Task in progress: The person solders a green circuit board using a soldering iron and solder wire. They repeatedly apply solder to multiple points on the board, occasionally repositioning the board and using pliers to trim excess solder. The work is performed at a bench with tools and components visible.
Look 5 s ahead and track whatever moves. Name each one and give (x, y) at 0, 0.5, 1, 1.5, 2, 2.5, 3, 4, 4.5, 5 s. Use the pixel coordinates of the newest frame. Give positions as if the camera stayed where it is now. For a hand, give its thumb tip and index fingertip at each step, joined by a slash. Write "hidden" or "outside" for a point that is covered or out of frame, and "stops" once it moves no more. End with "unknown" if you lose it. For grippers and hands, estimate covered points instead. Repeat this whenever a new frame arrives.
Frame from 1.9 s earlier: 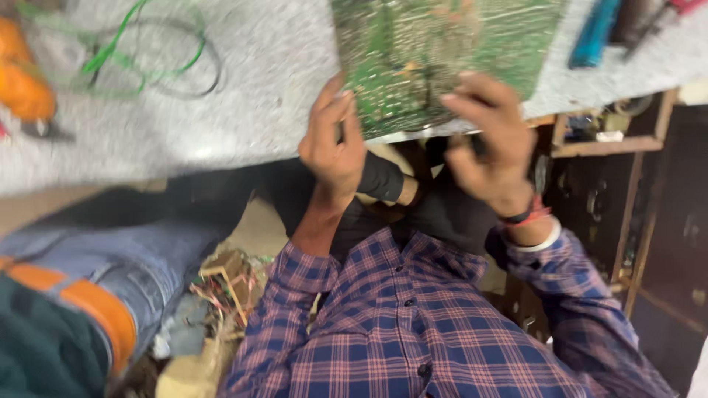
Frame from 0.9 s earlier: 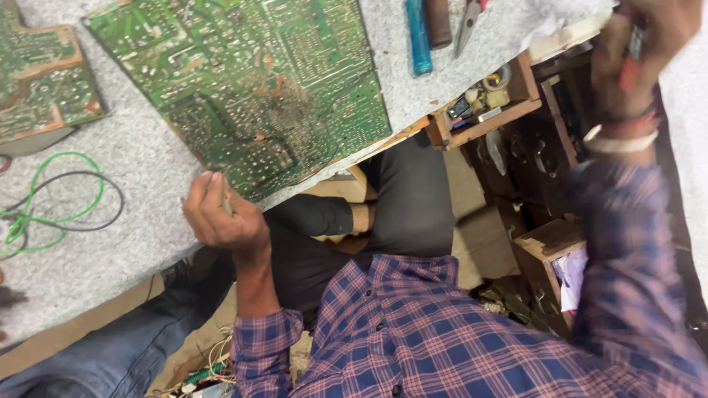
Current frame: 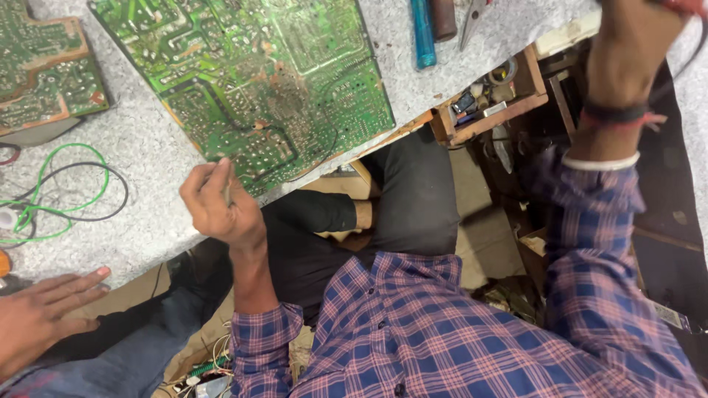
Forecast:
large green circuit board: (257, 72) (257, 72) (257, 72) (257, 72) (257, 72) (257, 72) (257, 72) (257, 72) (295, 128) (280, 118)
red and black soldering iron: hidden hidden outside (488, 79) (413, 126) (394, 147) (387, 164) (370, 174) (346, 169) (299, 143)
small spool of copper solder wick: (228, 193) (236, 190) (239, 189) (255, 181) (272, 173) (277, 171) (282, 173) (281, 171) (256, 159) (234, 150)
left hand: (231, 166)/(224, 162) (241, 168)/(234, 166) (244, 163)/(234, 165) (263, 158)/(250, 156) (282, 148)/(266, 148) (288, 147)/(272, 146) (294, 148)/(277, 147) (290, 146)/(275, 145) (268, 140)/(252, 139) (248, 126)/(231, 127)

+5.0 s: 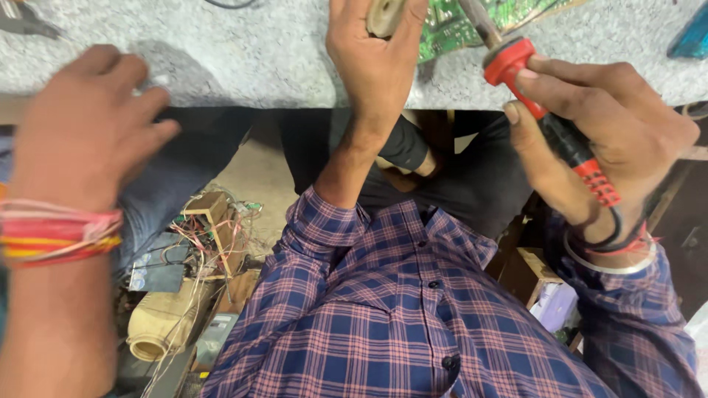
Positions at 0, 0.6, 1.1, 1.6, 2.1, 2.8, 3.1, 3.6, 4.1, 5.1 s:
large green circuit board: (487, 13) outside outside outside outside outside outside outside outside outside
red and black soldering iron: (512, 64) (537, 79) (548, 73) (560, 47) (549, 41) (572, 56) (586, 64) (563, 64) (564, 65) (571, 61)
small spool of copper solder wick: (384, 15) (410, 26) (409, 24) (405, 22) (398, 14) (403, 10) (402, 15) (403, 18) stops
left hand: outside (441, 2)/(430, 3) (437, 2)/(429, 3) outside/(426, 5) outside outside outside outside stops
right hand: (520, 118)/(532, 85) (537, 130)/(556, 103) (553, 123)/(574, 100) (575, 101)/(591, 72) (558, 89)/(574, 60) (583, 99)/(603, 69) (591, 108)/(613, 86) (574, 106)/(588, 83) (572, 105)/(590, 82) (581, 101)/(596, 81)

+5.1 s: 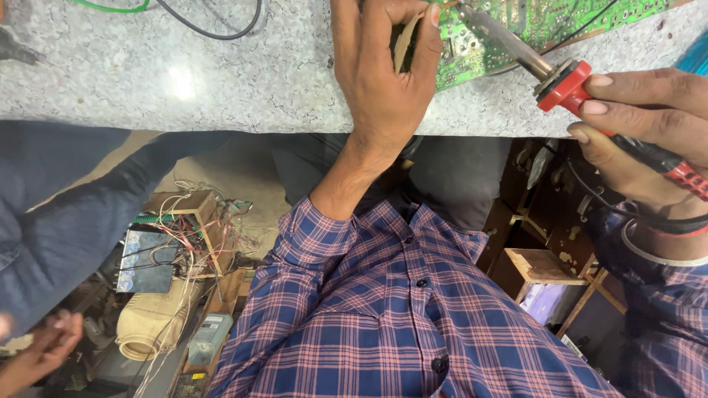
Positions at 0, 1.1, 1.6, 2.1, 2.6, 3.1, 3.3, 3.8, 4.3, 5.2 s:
large green circuit board: (531, 20) (537, 15) (549, 5) (543, 11) (549, 9) (547, 10) (546, 12) (538, 16) (538, 17) (523, 26)
red and black soldering iron: (568, 87) (578, 69) (620, 78) (573, 103) (578, 95) (563, 94) (559, 100) (550, 101) (585, 69) (585, 54)
small spool of copper solder wick: (405, 43) (408, 40) (412, 39) (416, 43) (409, 43) (413, 48) (413, 51) (416, 54) (418, 46) (411, 41)
left hand: (434, 11)/(417, 16) (436, 13)/(420, 14) (449, 14)/(432, 19) (449, 12)/(427, 37) (446, 11)/(428, 35) (447, 16)/(430, 40) (450, 20)/(431, 42) (451, 20)/(433, 41) (453, 14)/(428, 44) (440, 12)/(420, 36)
right hand: (576, 127)/(591, 110) (587, 109)/(582, 90) (614, 137)/(627, 123) (579, 144)/(595, 132) (580, 137)/(597, 122) (568, 132)/(584, 115) (558, 141)/(578, 122) (555, 144)/(573, 120) (595, 114)/(619, 91) (596, 105)/(601, 68)

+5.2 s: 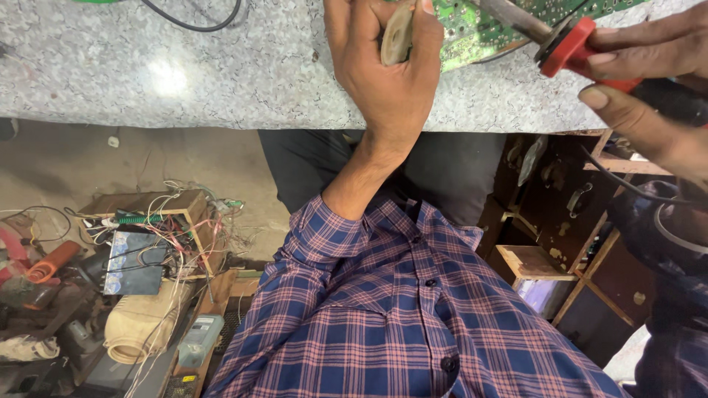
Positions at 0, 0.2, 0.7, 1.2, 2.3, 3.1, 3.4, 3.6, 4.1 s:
large green circuit board: (509, 20) (502, 24) (493, 26) (480, 27) (473, 20) outside stops
red and black soldering iron: (571, 49) (577, 40) (563, 49) (552, 43) (522, 55) (690, 58) (629, 72) (616, 74) (582, 85)
small spool of copper solder wick: (397, 35) (396, 36) (393, 36) (390, 32) (370, 11) (164, 226) (236, 83) (362, 1) (397, 15)
left hand: (426, 5)/(406, 30) (426, 7)/(406, 34) (423, 10)/(402, 36) (421, 7)/(398, 29) outside (188, 220)/(185, 217) (277, 81)/(261, 73) outside outside
right hand: (582, 100)/(587, 63) (596, 91)/(600, 43) (566, 104)/(586, 85) (561, 90)/(576, 60) (549, 103)/(555, 79) (702, 107)/outside (644, 113)/(666, 101) (624, 118)/(649, 104) (591, 126)/(614, 107)

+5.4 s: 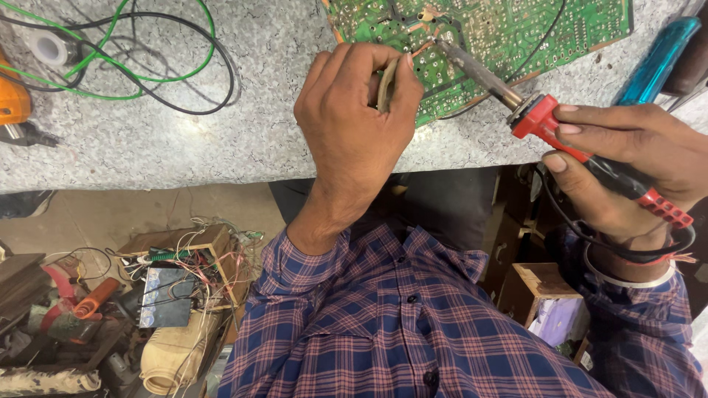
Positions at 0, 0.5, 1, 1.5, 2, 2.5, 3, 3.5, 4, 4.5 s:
large green circuit board: (476, 33) (476, 33) (471, 26) (444, 32) (434, 36) (434, 37) (437, 34) (442, 27) (437, 36) (441, 34)
red and black soldering iron: (538, 118) (523, 119) (506, 127) (537, 108) (533, 98) (543, 79) (533, 95) (540, 87) (523, 96) (511, 90)
small spool of copper solder wick: (385, 85) (377, 84) (372, 96) (394, 98) (390, 94) (387, 93) (389, 94) (387, 97) (385, 88) (361, 69)
left hand: (409, 61)/(396, 67) (399, 59)/(384, 67) (398, 68)/(383, 76) (420, 74)/(404, 82) (413, 71)/(399, 81) (413, 67)/(398, 76) (416, 67)/(402, 82) (412, 68)/(396, 89) (409, 61)/(393, 81) (392, 46)/(370, 54)
right hand: (549, 155)/(567, 130) (531, 149)/(548, 126) (520, 161)/(530, 140) (548, 144)/(566, 130) (552, 140)/(562, 125) (564, 118)/(574, 103) (549, 132)/(566, 119) (549, 115)/(570, 102) (539, 128)/(547, 112) (530, 125)/(541, 111)

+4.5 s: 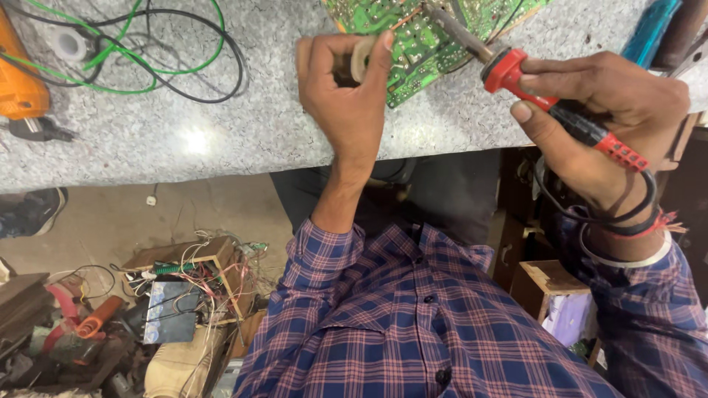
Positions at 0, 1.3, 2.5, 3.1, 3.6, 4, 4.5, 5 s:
large green circuit board: (437, 22) (435, 21) (446, 1) stops
red and black soldering iron: (507, 72) (513, 65) (638, 57) (609, 61) (563, 71) (543, 79) (523, 91) (522, 85)
small spool of copper solder wick: (362, 61) (362, 60) (297, 91) (161, 233) (354, 62) (372, 58) (375, 64) (377, 65)
left hand: (391, 36)/(370, 46) (385, 39)/(371, 53) (304, 104)/(287, 102) (187, 220)/(175, 210) (385, 40)/(370, 19) (401, 34)/(390, 22) stops
right hand: (527, 104)/(537, 89) (533, 99)/(543, 83) (645, 103)/(660, 76) (624, 97)/(644, 83) (570, 100)/(591, 87) (555, 111)/(573, 93) (532, 125)/(548, 103) (530, 119)/(549, 95)

